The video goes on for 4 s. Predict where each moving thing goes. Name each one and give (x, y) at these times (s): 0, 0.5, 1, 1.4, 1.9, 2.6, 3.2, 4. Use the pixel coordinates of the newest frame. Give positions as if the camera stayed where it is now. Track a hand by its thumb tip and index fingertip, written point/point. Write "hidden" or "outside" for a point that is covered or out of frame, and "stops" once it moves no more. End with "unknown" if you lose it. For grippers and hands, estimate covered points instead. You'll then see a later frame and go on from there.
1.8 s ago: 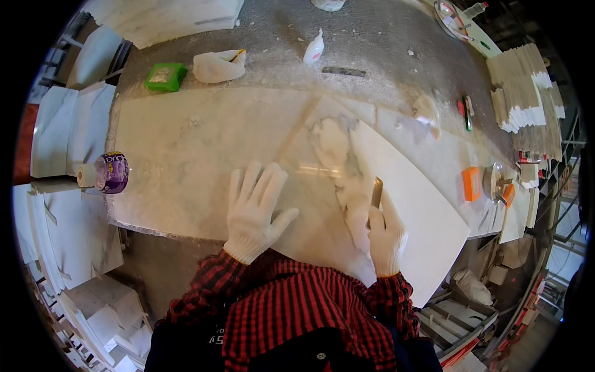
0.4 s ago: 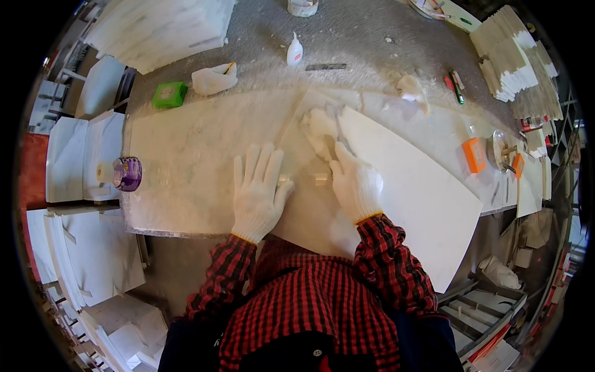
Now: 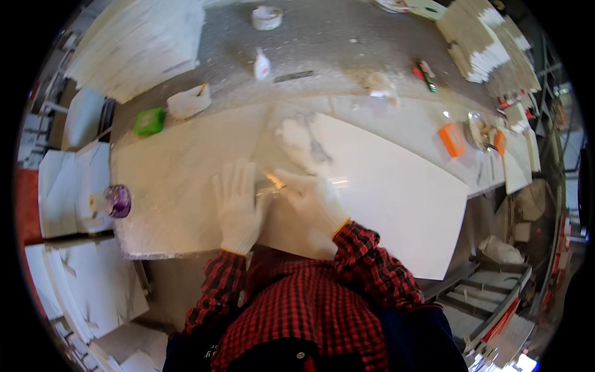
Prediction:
white veined marble slab: (353, 191) (353, 191) (353, 191) (353, 191) (353, 191) (353, 191) (353, 191) (355, 204)
flat metal scraper blade: (276, 181) (424, 211) (464, 181) hidden hidden hidden hidden hidden
left hand: (267, 194)/(251, 163) (258, 193)/(246, 166) (333, 216)/(324, 189) (323, 237)/(314, 213) (316, 240)/(304, 219) (280, 235)/(254, 214) (263, 185)/(252, 157) (264, 180)/(256, 154)
right hand: (290, 186)/(285, 168) (418, 230)/(425, 207) (470, 198)/(467, 186) (487, 155)/(484, 149) (487, 153)/(488, 150) (310, 164)/(316, 128) (289, 254)/(281, 220) (450, 257)/(432, 254)

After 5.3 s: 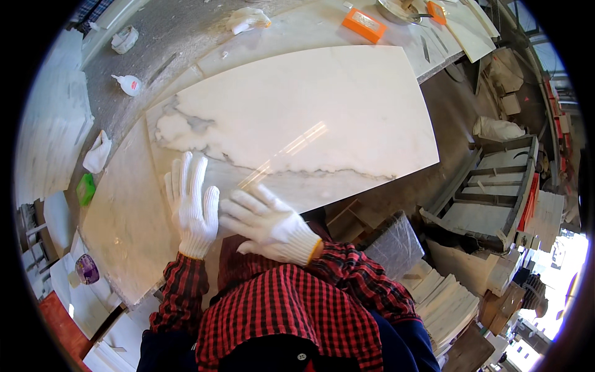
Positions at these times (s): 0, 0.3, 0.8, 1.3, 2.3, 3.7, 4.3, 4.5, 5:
left hand: (212, 188)/(200, 160) (215, 190)/(204, 163) (308, 226)/(320, 190) (297, 211)/(322, 196) (306, 208)/(319, 194) (286, 205)/(298, 171) (285, 211)/(299, 173) stops
right hand: (245, 251)/(227, 210) (366, 178)/(387, 154) (382, 166)/(396, 147) (376, 178)/(379, 160) (360, 152)/(358, 129) (426, 27)/(427, 21) (410, 23)/(406, 21) (416, 20)/(412, 17) (418, 29)/(411, 26)

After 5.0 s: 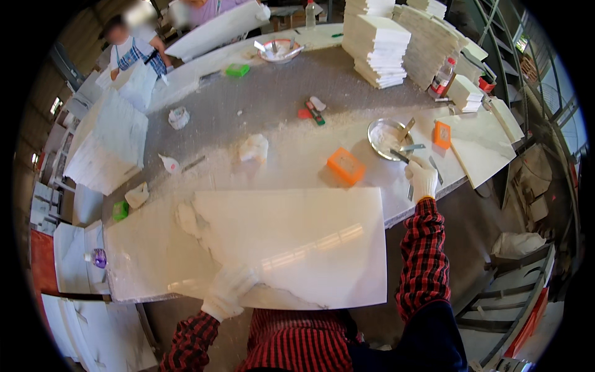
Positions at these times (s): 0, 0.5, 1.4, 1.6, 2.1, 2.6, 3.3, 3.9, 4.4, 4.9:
white veined marble slab: (284, 249) (284, 249) (284, 249) (284, 249) (284, 249) (284, 249) (284, 249) (272, 242) (259, 238) (262, 232)
flat metal scraper blade: (401, 156) (364, 213) (301, 265) (317, 265) (316, 267) (292, 272) (312, 279) (410, 250) (391, 235) (352, 209)
left hand: (242, 297)/(256, 280) (241, 296)/(254, 278) (245, 298)/(256, 274) (252, 298)/(253, 271) (240, 272)/(234, 257) (240, 271)/(234, 258) (240, 271)/(235, 257) (234, 272)/(229, 265) (222, 260)/(219, 254) (181, 217)/(173, 210)
right hand: (412, 163)/(408, 158) (378, 218)/(375, 212) (323, 268)/(318, 261) (337, 272)/(333, 265) (334, 276)/(323, 266) (316, 278)/(303, 269) (330, 286)/(322, 278) (403, 254)/(402, 245) (392, 243)/(389, 229) (362, 222)/(360, 210)

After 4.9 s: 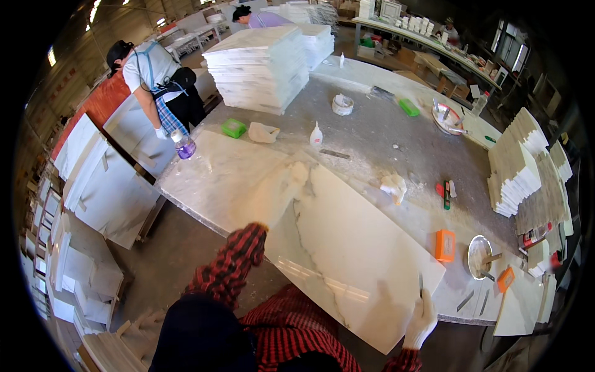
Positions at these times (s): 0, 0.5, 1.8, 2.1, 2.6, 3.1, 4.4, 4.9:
flat metal scraper blade: (421, 286) (414, 266) (412, 257) stops
small white glue bottle with red label: (316, 137) (312, 138) (311, 289) (317, 292) (320, 289) (321, 289) (319, 285) (316, 220)
left hand: (297, 188)/(290, 175) (319, 149)/(311, 138) (307, 297)/(304, 286) (315, 299)/(313, 292) (316, 294)/(313, 291) (316, 294)/(313, 290) (313, 288)/(312, 287) (313, 217)/(319, 213)
right hand: (420, 301)/(425, 291) (415, 280)/(419, 271) (415, 273)/(418, 265) stops

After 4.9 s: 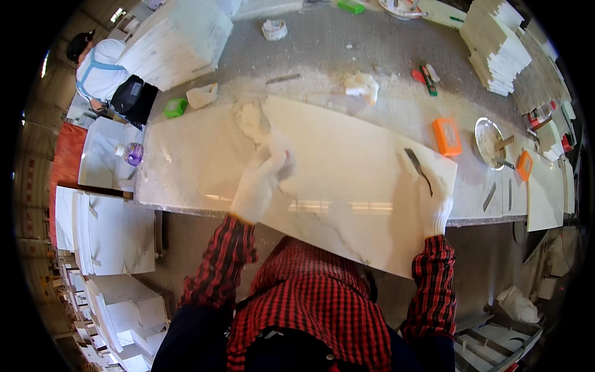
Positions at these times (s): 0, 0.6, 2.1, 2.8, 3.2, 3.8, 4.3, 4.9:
flat metal scraper blade: (416, 164) (417, 170) (488, 153) (486, 154) (486, 157) (480, 168) (491, 154) (464, 164)
small white glue bottle with red label: (282, 156) (311, 71) stops
left hand: (280, 153)/(287, 146) (315, 80)/(307, 73) (230, 239)/(230, 232) (247, 258)/(242, 246) (250, 257)/(242, 252) (250, 257)/(247, 238) (263, 266)/(255, 255) (264, 250)/(258, 240)
right hand: (424, 180)/(426, 167) (425, 185)/(428, 172) (495, 160)/(491, 155) (494, 166)/(489, 159) (494, 163)/(490, 157) (487, 177)/(482, 169) (496, 160)/(492, 156) (476, 179)/(471, 170)

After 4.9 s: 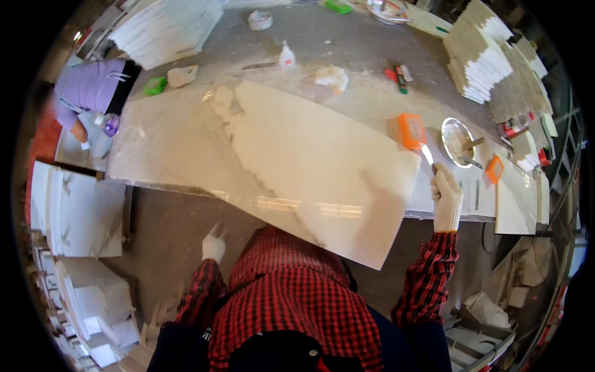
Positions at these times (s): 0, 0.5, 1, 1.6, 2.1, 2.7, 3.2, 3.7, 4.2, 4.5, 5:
flat metal scraper blade: (429, 158) (316, 181) (386, 156) (299, 146) (285, 156) (382, 155) (379, 156) (374, 158) (380, 166) (374, 145) (242, 141)
left hand: (226, 234)/(221, 225) (229, 233)/(226, 224) (228, 212)/(237, 204) (240, 154)/(241, 141) (242, 157)/(243, 143) (307, 226)/(309, 197) (304, 219)/(297, 184) (268, 176)/(257, 153) (227, 149)/(208, 128) (275, 188)/(269, 166) (216, 156)/(236, 138)
right hand: (440, 173)/(436, 165) (340, 192)/(336, 178) (384, 175)/(390, 161) (300, 163)/(300, 159) (299, 169)/(297, 165) (384, 172)/(387, 166) (382, 174)/(385, 168) (381, 174)/(383, 168) (383, 175)/(382, 172) (379, 166)/(377, 165) (259, 158)/(251, 158)

